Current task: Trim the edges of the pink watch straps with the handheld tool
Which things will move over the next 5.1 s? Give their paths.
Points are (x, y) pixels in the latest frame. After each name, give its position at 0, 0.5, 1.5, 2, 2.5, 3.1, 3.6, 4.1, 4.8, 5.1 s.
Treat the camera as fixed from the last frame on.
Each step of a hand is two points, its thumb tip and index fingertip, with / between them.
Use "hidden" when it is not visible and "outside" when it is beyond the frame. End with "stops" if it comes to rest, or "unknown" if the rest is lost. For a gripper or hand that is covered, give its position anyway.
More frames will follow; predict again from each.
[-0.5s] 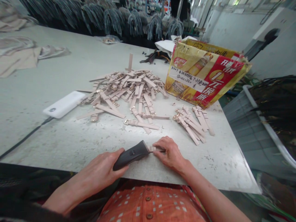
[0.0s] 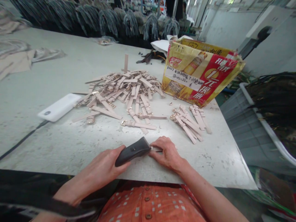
black electric trimmer: (134, 150) (125, 158) (134, 168) (135, 168) (142, 156) (141, 161) (130, 163) (130, 161) (130, 159) (128, 161)
pink watch strap with buckle: (159, 150) (159, 157) (159, 159) (159, 159) (161, 157) (162, 157) (161, 157) (159, 155) (158, 154) (171, 133)
left hand: (128, 160)/(125, 161) (119, 170)/(116, 171) (125, 181)/(124, 182) (127, 179)/(125, 181) (133, 166)/(131, 168) (133, 172)/(131, 173) (123, 175)/(120, 177) (123, 173)/(121, 175) (125, 171)/(123, 172) (123, 173)/(121, 174)
right hand: (149, 152)/(149, 149) (152, 158)/(150, 160) (153, 164)/(150, 162) (155, 164)/(150, 159) (157, 161)/(151, 160) (155, 161)/(150, 160) (153, 163)/(151, 158) (150, 160)/(151, 160) (145, 160)/(151, 159) (164, 136)/(165, 132)

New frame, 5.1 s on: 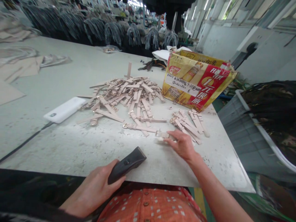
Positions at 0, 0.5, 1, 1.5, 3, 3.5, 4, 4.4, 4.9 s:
black electric trimmer: (128, 163) (113, 163) (114, 164) (130, 172) (124, 168) (133, 164) (129, 162) (131, 158) (129, 163)
pink watch strap with buckle: (170, 136) (191, 121) stops
pink watch strap with buckle: (140, 128) (140, 128) (146, 136) (154, 157) (154, 157) (158, 158) (150, 167) (143, 167) (138, 168)
left hand: (123, 175)/(121, 176) (109, 175)/(107, 176) (111, 177)/(108, 178) (120, 183)/(119, 184) (116, 180)/(115, 181) (127, 174)/(124, 175) (123, 173)/(119, 174) (127, 168)/(122, 169) (123, 173)/(119, 176)
right hand: (164, 139)/(165, 135) (157, 126)/(155, 123) (139, 137)/(138, 137) (148, 158)/(146, 158) (155, 160)/(149, 156) (152, 162)/(151, 157) (155, 156)/(145, 151) (151, 150)/(147, 149) (151, 155)/(150, 154)

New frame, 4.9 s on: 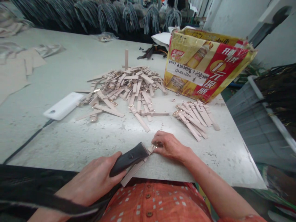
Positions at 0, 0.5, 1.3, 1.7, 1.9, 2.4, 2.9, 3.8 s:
black electric trimmer: (130, 158) (138, 151) (138, 149) (131, 154) (137, 150) (126, 151) (128, 154) hidden
pink watch strap with buckle: (140, 163) (143, 156) (142, 155) (141, 157) (141, 157) (147, 153) (153, 153) (159, 151)
left hand: (125, 169)/(121, 171) (136, 160)/(132, 161) (135, 159)/(130, 160) (130, 163)/(126, 163) (136, 160)/(132, 161) (124, 161)/(120, 161) (124, 166)/(122, 164) unknown
right hand: (154, 150)/(152, 148) (154, 149)/(153, 146) (155, 148)/(152, 147) (155, 149)/(151, 147) (155, 148)/(150, 146) (156, 136)/(146, 137) (150, 156)/(151, 150) (161, 156)/(155, 149)

